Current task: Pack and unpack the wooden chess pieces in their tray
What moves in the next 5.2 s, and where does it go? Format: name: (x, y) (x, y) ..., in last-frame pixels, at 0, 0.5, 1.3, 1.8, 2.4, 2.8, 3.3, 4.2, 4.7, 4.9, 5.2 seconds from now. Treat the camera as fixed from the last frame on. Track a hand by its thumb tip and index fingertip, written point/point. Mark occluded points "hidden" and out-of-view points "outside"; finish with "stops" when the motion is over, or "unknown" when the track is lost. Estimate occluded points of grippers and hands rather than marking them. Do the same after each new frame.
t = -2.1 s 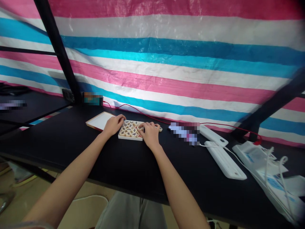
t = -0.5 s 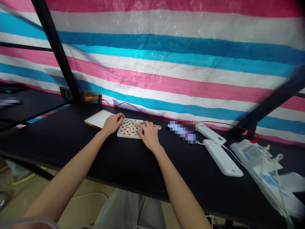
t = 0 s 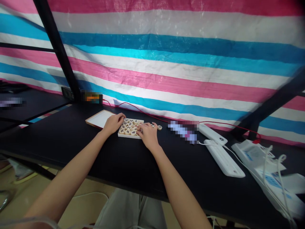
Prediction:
round wooden chess piece: (139, 130) (138, 129) (151, 129) stops
right hand: (137, 130)/(138, 131) (139, 128)/(137, 127) (152, 129)/(153, 130) (154, 129)/(151, 129) (149, 128)/(150, 124) (150, 129)/(150, 125) (159, 123)/(158, 124) (165, 122)/(163, 127) (163, 123)/(162, 127) (148, 125)/(146, 124) (135, 133)/(133, 130)

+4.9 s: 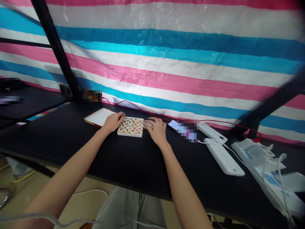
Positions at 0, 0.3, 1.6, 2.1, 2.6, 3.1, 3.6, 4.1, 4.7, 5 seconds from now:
round wooden chess piece: hidden hidden (135, 130) (156, 122) (156, 128) (155, 129) hidden hidden hidden hidden
right hand: (148, 124)/(146, 122) (134, 132)/(133, 129) (134, 131)/(134, 132) (156, 122)/(155, 122) (156, 127)/(156, 128) (158, 128)/(157, 129) (138, 122)/(137, 119) (137, 120)/(137, 121) (134, 122)/(136, 122) (142, 119)/(144, 120)

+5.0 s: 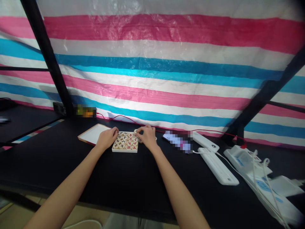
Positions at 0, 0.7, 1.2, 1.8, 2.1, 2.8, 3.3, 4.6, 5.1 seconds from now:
round wooden chess piece: (136, 132) (157, 142) stops
round wooden chess piece: hidden hidden hidden hidden hidden hidden (128, 137) (142, 145) (139, 145)
right hand: (137, 133)/(138, 134) (159, 143)/(160, 141) (157, 143)/(157, 143) (158, 143)/(157, 142) (158, 142)/(158, 140) (130, 136)/(128, 135) (130, 135)/(131, 137) (145, 151)/(142, 146) (144, 152)/(139, 146)

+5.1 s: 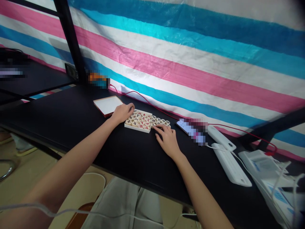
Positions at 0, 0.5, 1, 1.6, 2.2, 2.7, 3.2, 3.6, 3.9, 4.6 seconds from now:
round wooden chess piece: hidden hidden hidden hidden hidden hidden (143, 117) (157, 118) (160, 129) (159, 130)
right hand: (158, 134)/(153, 127) (160, 133)/(157, 128) (160, 134)/(153, 126) (160, 134)/(153, 126) (160, 133)/(154, 125) (147, 119)/(143, 116) (142, 118)/(142, 118) (156, 119)/(156, 118) (161, 129)/(162, 130) (161, 131)/(162, 131)

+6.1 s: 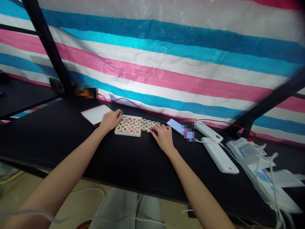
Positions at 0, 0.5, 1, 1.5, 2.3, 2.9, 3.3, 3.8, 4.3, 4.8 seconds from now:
round wooden chess piece: hidden hidden hidden (128, 126) (156, 133) (154, 132) stops
right hand: (151, 131)/(151, 131) (151, 130)/(151, 130) (150, 128)/(148, 126) (129, 128)/(127, 125) (159, 135)/(155, 133) (156, 134)/(155, 133) (158, 134)/(155, 131) (158, 134)/(155, 131) (159, 134)/(155, 130) (142, 130)/(138, 125)

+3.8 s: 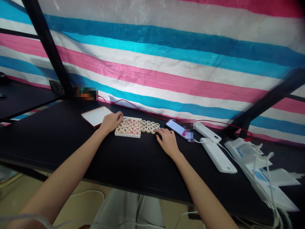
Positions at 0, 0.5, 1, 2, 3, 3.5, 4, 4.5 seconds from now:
round wooden chess piece: hidden hidden hidden (127, 131) (158, 134) stops
right hand: (158, 135)/(154, 132) (158, 135)/(154, 131) (142, 131)/(138, 126) (127, 132)/(127, 133) (161, 136)/(158, 135) (162, 136)/(159, 133) (163, 136)/(158, 132) (165, 134)/(162, 129)

